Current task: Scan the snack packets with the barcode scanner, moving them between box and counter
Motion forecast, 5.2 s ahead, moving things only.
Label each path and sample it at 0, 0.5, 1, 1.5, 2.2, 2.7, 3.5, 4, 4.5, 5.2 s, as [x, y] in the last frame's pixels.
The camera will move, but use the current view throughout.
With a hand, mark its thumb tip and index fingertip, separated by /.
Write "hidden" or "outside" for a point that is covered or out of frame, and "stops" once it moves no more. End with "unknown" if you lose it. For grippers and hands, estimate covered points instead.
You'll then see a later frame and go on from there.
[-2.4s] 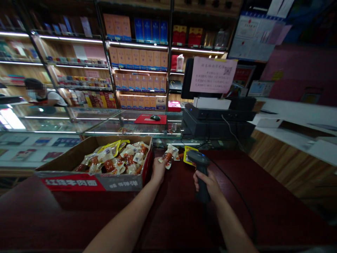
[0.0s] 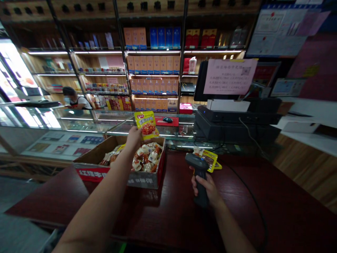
black handheld barcode scanner: [200, 176] [208, 175] [201, 176] [197, 182] [202, 178] [237, 174] [243, 184] [205, 177] [203, 180] [205, 180]
yellow snack packet: [146, 124] [177, 153] [179, 163] [175, 158] [178, 161] [206, 156] [215, 163] stops
clear drumstick snack packet: hidden hidden hidden hidden hidden hidden hidden hidden [143, 145] [177, 151]
left hand: [146, 129]/[147, 128] [180, 159]/[182, 156] [174, 156]/[182, 156] [168, 154]/[170, 153] [175, 158]/[174, 156] [202, 153]/[198, 148] unknown
right hand: [196, 175]/[191, 168] [204, 175]/[199, 167] [197, 178]/[193, 172] [192, 183]/[191, 180] [196, 175]/[195, 172] [230, 169]/[227, 169] [235, 177]/[231, 175] [199, 174]/[196, 169] [199, 177]/[195, 171] [200, 179]/[197, 172]

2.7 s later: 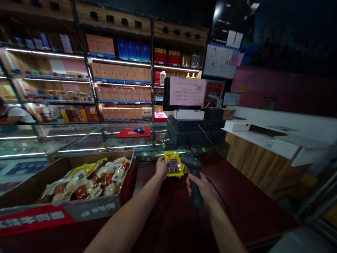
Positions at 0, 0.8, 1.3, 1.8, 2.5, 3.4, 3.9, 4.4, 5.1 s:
black handheld barcode scanner: [194, 176] [200, 185] [170, 186] [169, 189] [171, 189] [170, 189] [186, 182] [187, 181] [171, 186]
yellow snack packet: [174, 164] [180, 170] stops
clear drumstick snack packet: hidden hidden hidden [100, 165] [140, 166] [141, 166] [150, 165] [159, 163] [153, 165]
right hand: [188, 174]/[188, 174] [193, 180]/[192, 178] [163, 185]/[163, 180] [165, 187]/[163, 182] [165, 189]/[164, 183] [165, 189]/[165, 185] [179, 181]/[178, 179] [182, 179]/[180, 176] [165, 186]/[164, 181]

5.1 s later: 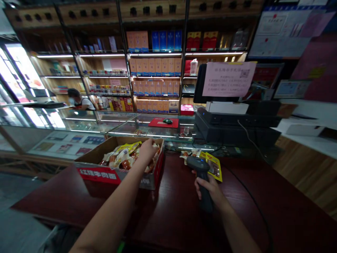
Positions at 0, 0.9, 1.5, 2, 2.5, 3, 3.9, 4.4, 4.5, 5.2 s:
black handheld barcode scanner: [202, 179] [196, 177] [199, 177] [196, 178] [196, 179] [201, 175] [207, 172] [168, 173] [165, 174] [175, 173]
clear drumstick snack packet: [155, 147] [143, 139] [172, 161] [168, 160] [169, 161] [176, 161] [185, 157] [185, 157] [185, 157] hidden
clear drumstick snack packet: hidden hidden hidden hidden hidden hidden hidden [146, 147] [145, 147] [143, 137]
left hand: [156, 147]/[155, 143] [146, 146]/[143, 143] [172, 165]/[171, 159] [168, 164]/[167, 158] [170, 165]/[168, 159] [176, 162]/[173, 159] [181, 149]/[179, 147] [141, 150]/[142, 144] [141, 154]/[143, 147] [143, 141]/[143, 139]
right hand: [196, 177]/[194, 172] [191, 177]/[188, 170] [194, 176]/[192, 170] [191, 178]/[189, 173] [190, 178]/[190, 176] [195, 174]/[194, 168] [200, 168]/[199, 166] [162, 172]/[163, 169] [159, 173]/[161, 172] [170, 173]/[169, 168]

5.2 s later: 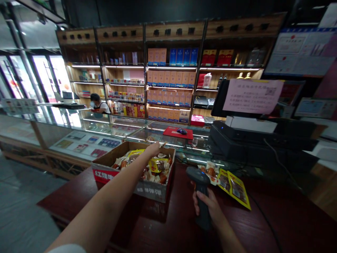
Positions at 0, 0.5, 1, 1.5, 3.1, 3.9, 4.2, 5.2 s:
black handheld barcode scanner: [201, 192] [209, 194] [224, 197] [219, 200] [273, 212] [212, 195] [220, 196] [213, 200]
clear drumstick snack packet: [161, 145] [165, 146] [190, 178] [187, 178] [230, 176] stops
clear drumstick snack packet: hidden hidden hidden hidden hidden hidden [165, 153] [192, 170]
left hand: [160, 150]/[160, 147] [166, 136]/[174, 145] [190, 182]/[188, 171] [188, 181]/[187, 173] [229, 177]/[223, 173] unknown
right hand: [196, 191]/[192, 184] [205, 191]/[200, 185] [218, 196]/[213, 188] [213, 198]/[212, 195] [262, 202]/[256, 199] [209, 194]/[203, 188] [216, 195]/[210, 187] [208, 201]/[203, 194]

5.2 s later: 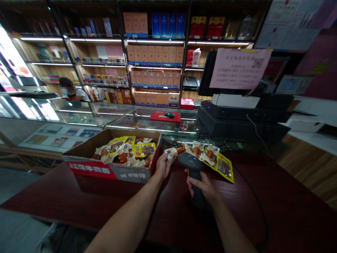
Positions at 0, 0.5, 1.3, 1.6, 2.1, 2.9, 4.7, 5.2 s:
black handheld barcode scanner: [194, 176] [193, 178] [215, 169] [225, 168] [227, 171] [196, 173] [195, 175] [199, 172]
clear drumstick snack packet: [176, 151] [175, 153] [173, 149] [182, 148] [183, 151] [180, 155] stops
yellow snack packet: [144, 149] [144, 149] [144, 149] [144, 149] [144, 149] [147, 148] [169, 157] [169, 157]
left hand: [168, 152]/[170, 151] [172, 157]/[173, 151] [171, 155]/[167, 151] [181, 152]/[178, 149] [182, 154]/[182, 150] [144, 156]/[143, 148] [165, 160]/[165, 156] [166, 159]/[166, 157]
right hand: [190, 178]/[186, 172] [187, 179]/[185, 176] [207, 165]/[207, 171] [217, 165]/[218, 173] [221, 168]/[219, 174] [193, 173]/[188, 166] [189, 176]/[188, 173] [194, 170]/[192, 164]

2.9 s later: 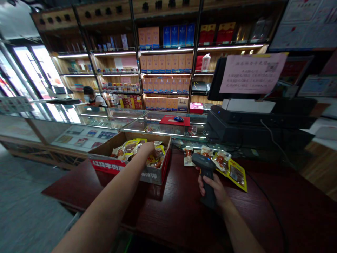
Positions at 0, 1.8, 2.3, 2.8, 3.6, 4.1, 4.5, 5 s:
black handheld barcode scanner: [206, 177] [205, 179] [209, 176] [235, 169] [221, 174] [201, 173] [203, 172] [209, 175]
yellow snack packet: [158, 150] [178, 160] [179, 160] [192, 150] [192, 153] stops
clear drumstick snack packet: hidden hidden hidden hidden hidden hidden [157, 129] [175, 156]
left hand: [155, 158]/[154, 150] [174, 163]/[175, 159] [176, 162]/[176, 160] [188, 150]/[187, 147] [179, 143]/[177, 140] unknown
right hand: [203, 176]/[198, 169] [199, 179]/[198, 176] [204, 174]/[202, 168] [227, 164]/[227, 168] [213, 169]/[214, 174] [195, 169]/[195, 165] [196, 169]/[196, 166] [202, 176]/[200, 171]

